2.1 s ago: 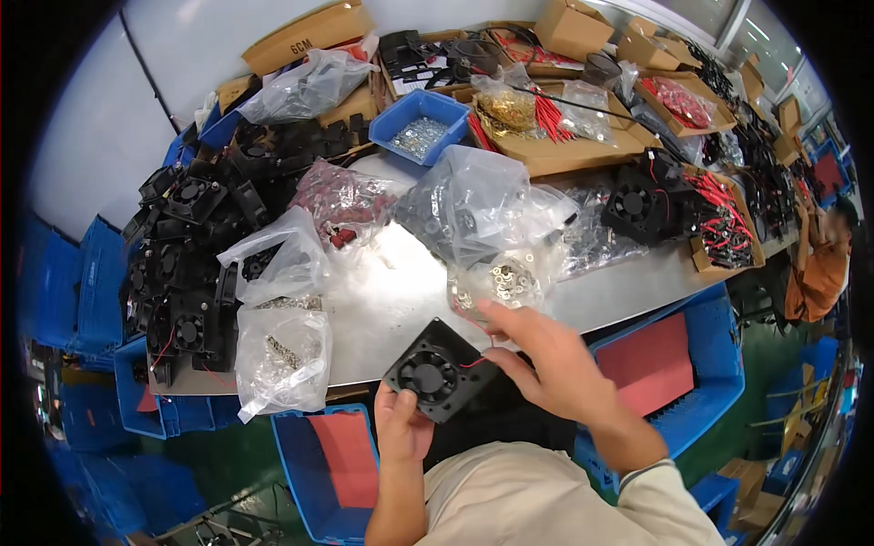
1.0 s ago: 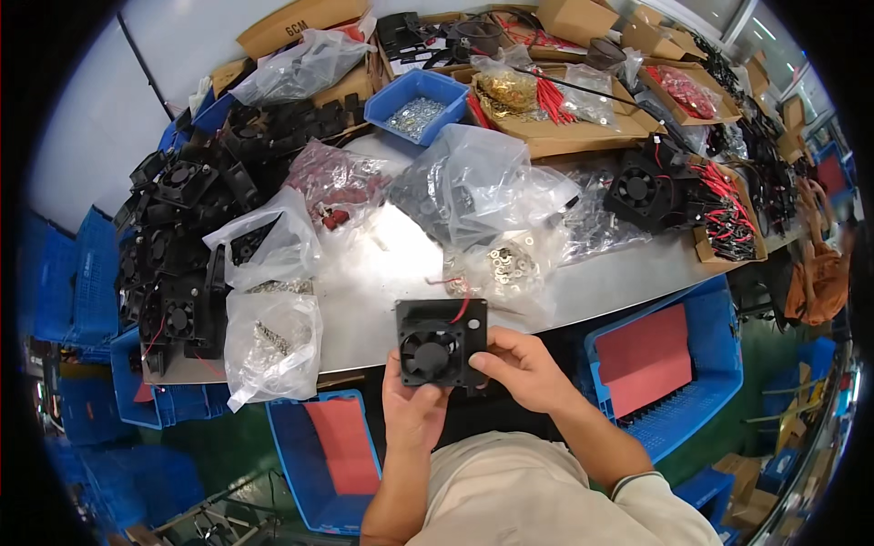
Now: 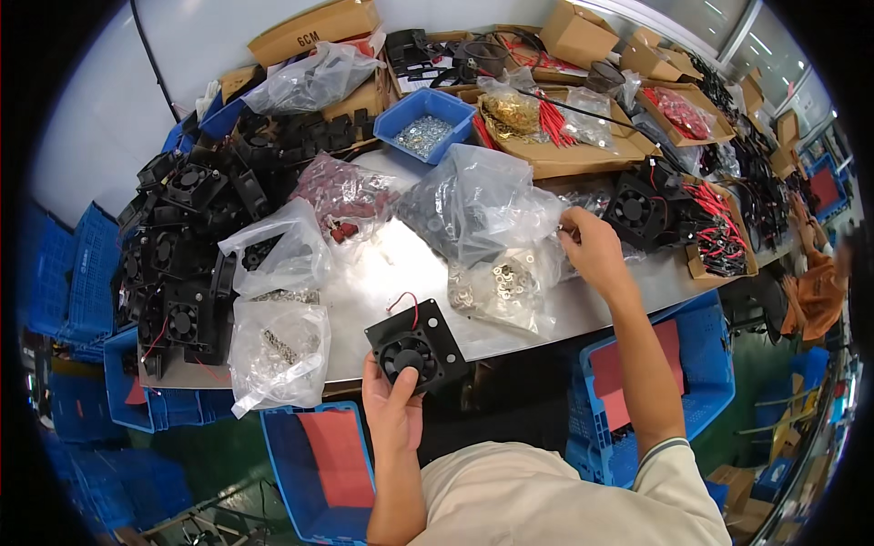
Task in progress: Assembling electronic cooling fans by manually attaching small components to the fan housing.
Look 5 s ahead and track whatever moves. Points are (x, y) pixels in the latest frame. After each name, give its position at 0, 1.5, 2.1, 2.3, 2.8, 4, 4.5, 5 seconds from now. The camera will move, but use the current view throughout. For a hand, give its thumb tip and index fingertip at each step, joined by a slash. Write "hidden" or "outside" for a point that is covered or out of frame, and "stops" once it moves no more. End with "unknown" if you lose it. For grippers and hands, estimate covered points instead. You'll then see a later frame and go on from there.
black cooling fan on plate: (415, 349) (406, 322) (418, 322) stops
black terminal post with metal stud: (565, 229) hidden hidden hidden (587, 272) (491, 360) hidden hidden
round black plastic spacer: hidden hidden hidden hidden (541, 266) (415, 351) (152, 247) (331, 264)
left hand: (414, 369)/(390, 344) (418, 333)/(375, 303) (509, 461)/(524, 449) (528, 465)/(540, 441) (518, 444)/(527, 421) (408, 364)/(394, 341) (148, 285)/(133, 241) (321, 291)/(298, 255)
right hand: (566, 235)/(564, 223) (511, 205)/(503, 194) (483, 232)/(473, 212) (490, 232)/(481, 211) (552, 284)/(547, 261) (478, 377)/(462, 350) (386, 478)/(370, 475) (396, 440)/(374, 431)

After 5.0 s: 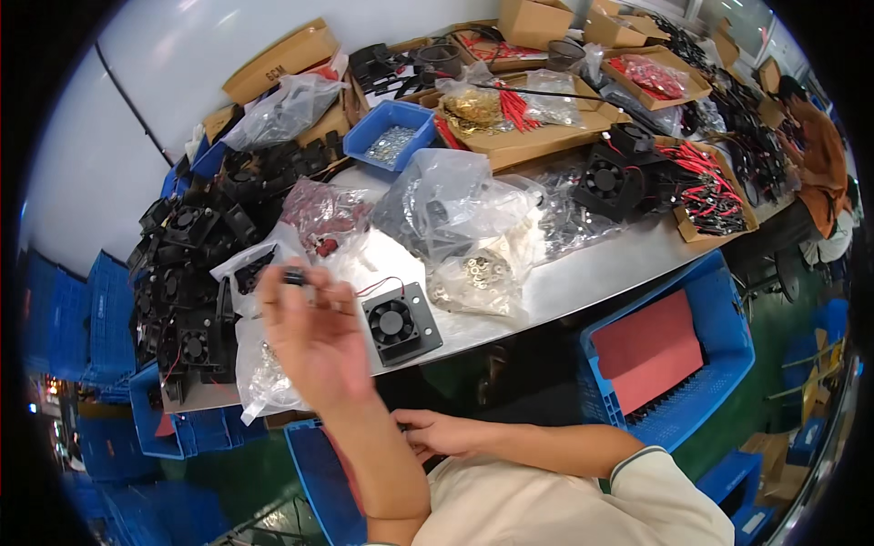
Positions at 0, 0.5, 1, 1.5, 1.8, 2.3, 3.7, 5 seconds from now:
black terminal post with metal stud: hidden hidden hidden (489, 313) (487, 319) (478, 329) (469, 340) (481, 338)
round black plastic spacer: (294, 277) (417, 326) (413, 343) (427, 339) (433, 349) (435, 346) (427, 355) (476, 335)
left hand: (287, 301)/(267, 273) (417, 337)/(399, 318) (403, 354)/(391, 329) (422, 356)/(418, 331) (424, 357)/(421, 333) (430, 358)/(427, 332) (421, 365)/(417, 342) (404, 343)/(369, 291)
right hand: (399, 439)/(378, 432) (434, 391)/(417, 374) (439, 358)/(423, 345) (478, 331)/(470, 308) (489, 324)/(477, 304) (487, 340)/(474, 318) (477, 350)/(466, 329) (484, 350)/(476, 330)

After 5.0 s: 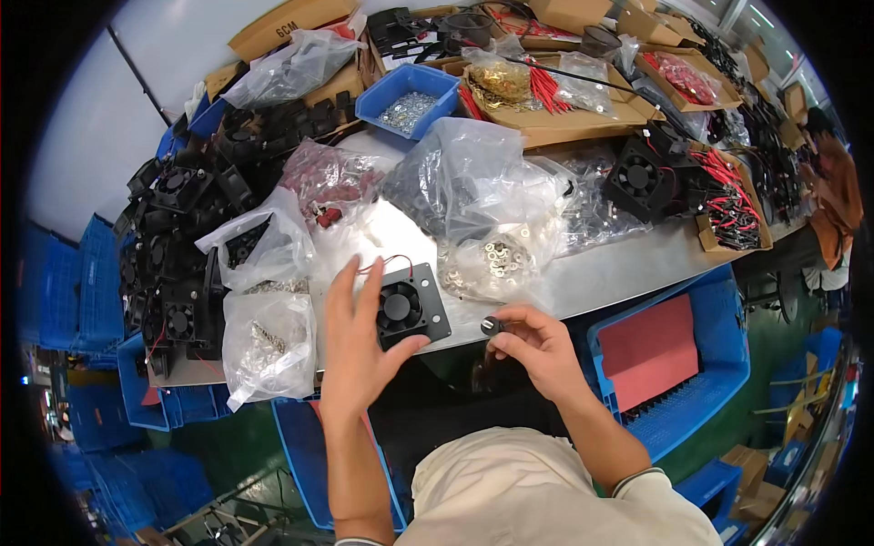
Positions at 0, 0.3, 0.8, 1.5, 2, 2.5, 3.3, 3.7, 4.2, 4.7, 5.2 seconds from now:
black cooling fan on plate: (408, 306) (403, 311) (398, 312) (397, 297) (398, 298) (402, 285) (404, 268) (399, 283) (393, 304) (399, 299) (405, 302)
black terminal post with metal stud: (494, 329) (479, 313) hidden hidden hidden hidden hidden hidden hidden hidden hidden
round black plastic spacer: (489, 325) (470, 313) hidden hidden hidden hidden hidden hidden hidden hidden hidden
small black insulating ring: hidden hidden hidden hidden hidden hidden hidden hidden (401, 285) (429, 303) hidden
left hand: (410, 327)/(377, 268) (409, 346)/(382, 281) (406, 349)/(385, 283) (409, 333)/(404, 289) (414, 330)/(394, 283) (412, 321)/(407, 284) (418, 329)/(408, 300) (418, 329)/(408, 301) (429, 325)/(413, 291) (421, 330)/(409, 292) (419, 330)/(407, 293)
right hand: (496, 342)/(489, 319) (484, 325)/(479, 306) (456, 327)/(447, 310) (462, 314)/(450, 292) (348, 412)/(346, 383) (387, 385)/(380, 371) (292, 285)/(280, 273) (258, 241)/(252, 243) (409, 274)/(415, 272) (435, 307)/(437, 298) (507, 263)/(503, 253)

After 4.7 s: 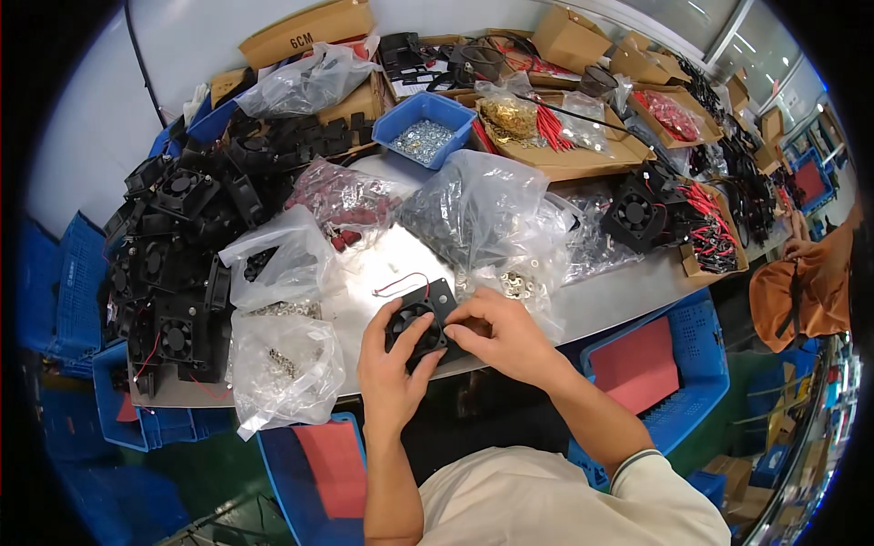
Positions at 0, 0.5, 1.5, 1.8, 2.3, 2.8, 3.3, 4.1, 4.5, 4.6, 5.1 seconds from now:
black cooling fan on plate: (423, 325) (426, 328) (427, 326) (430, 322) (424, 314) (434, 325) (414, 345) (423, 333) (427, 327) stops
small metal washer: hidden (516, 279) (459, 328) (461, 327) (462, 330) (464, 333) hidden hidden hidden hidden hidden
small metal nut: hidden hidden hidden hidden hidden hidden (391, 336) (460, 336) stops
right hand: (453, 333)/(454, 325) (520, 291)/(515, 282) (467, 332)/(466, 325) (463, 331)/(463, 327) (431, 347)/(403, 336) (309, 383)/(306, 378) (402, 341)/(389, 323) (471, 341)/(464, 328) stops

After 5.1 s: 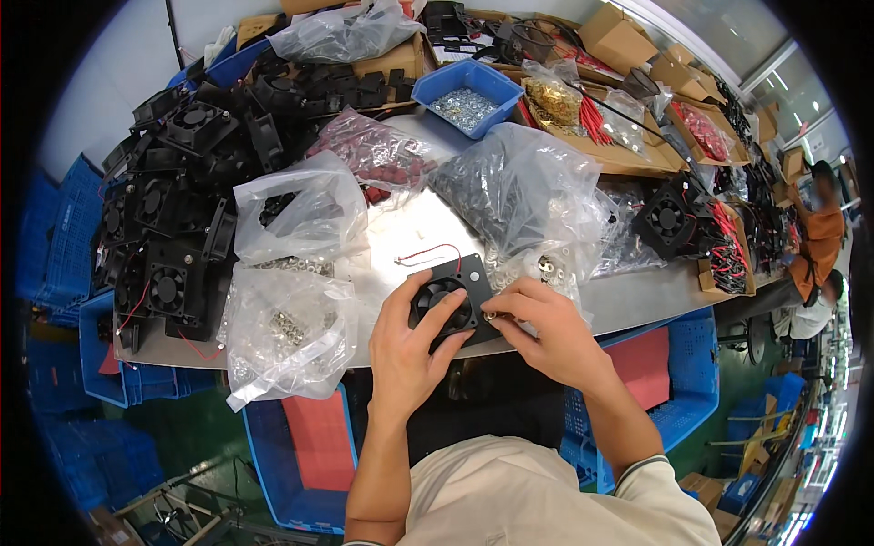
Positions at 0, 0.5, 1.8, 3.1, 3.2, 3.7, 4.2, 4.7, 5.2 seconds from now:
black cooling fan on plate: (451, 302) (450, 302) (449, 298) (451, 300) (452, 299) (455, 296) (442, 303) (457, 311) (257, 47)
right hand: (501, 322)/(493, 308) (492, 326)/(494, 312) (501, 319)/(497, 301) (495, 347)/(492, 302) (501, 344)/(501, 304) (501, 339)/(497, 304) (502, 340)/(500, 311) (524, 308)/(517, 301) (497, 322)/(498, 313)

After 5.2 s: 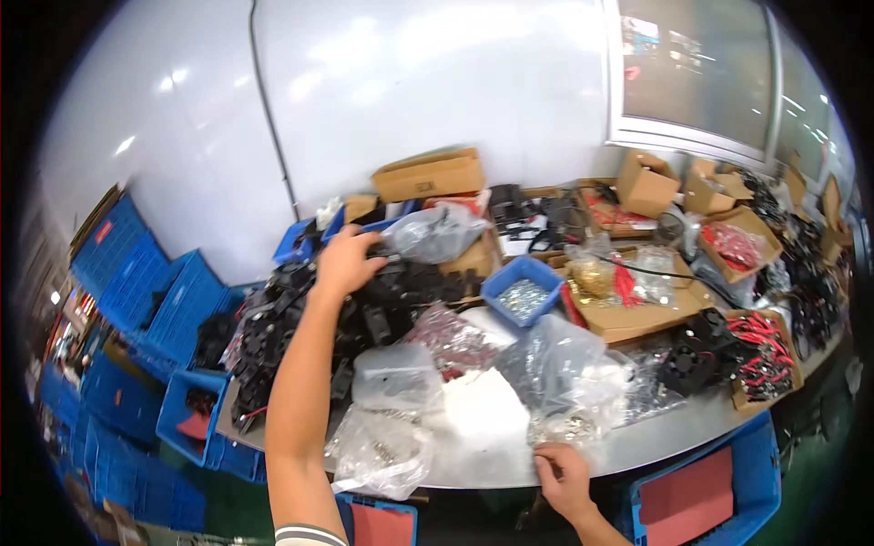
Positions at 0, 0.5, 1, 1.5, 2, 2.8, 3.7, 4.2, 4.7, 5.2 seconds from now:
black cooling fan on plate: (707, 328) (707, 328) (707, 328) (707, 328) (707, 328) (707, 312) (530, 477) (472, 456) (477, 452) (488, 456)
left hand: (381, 265)/(376, 243) (427, 209)/(418, 183) (512, 229)/(497, 199) (524, 436)/(528, 418) (530, 469)/(535, 458) outside (507, 485)/(503, 451) (462, 462)/(446, 435) (477, 464)/(449, 433) (479, 463)/(461, 438)
right hand: (539, 462)/(540, 455) (533, 456)/(530, 453) outside (480, 493)/(440, 518) (527, 508)/(511, 500) (700, 316)/(716, 299) (548, 498)/(558, 449) (642, 395)/(635, 391) (638, 401)/(636, 397) (654, 369)/(647, 361)

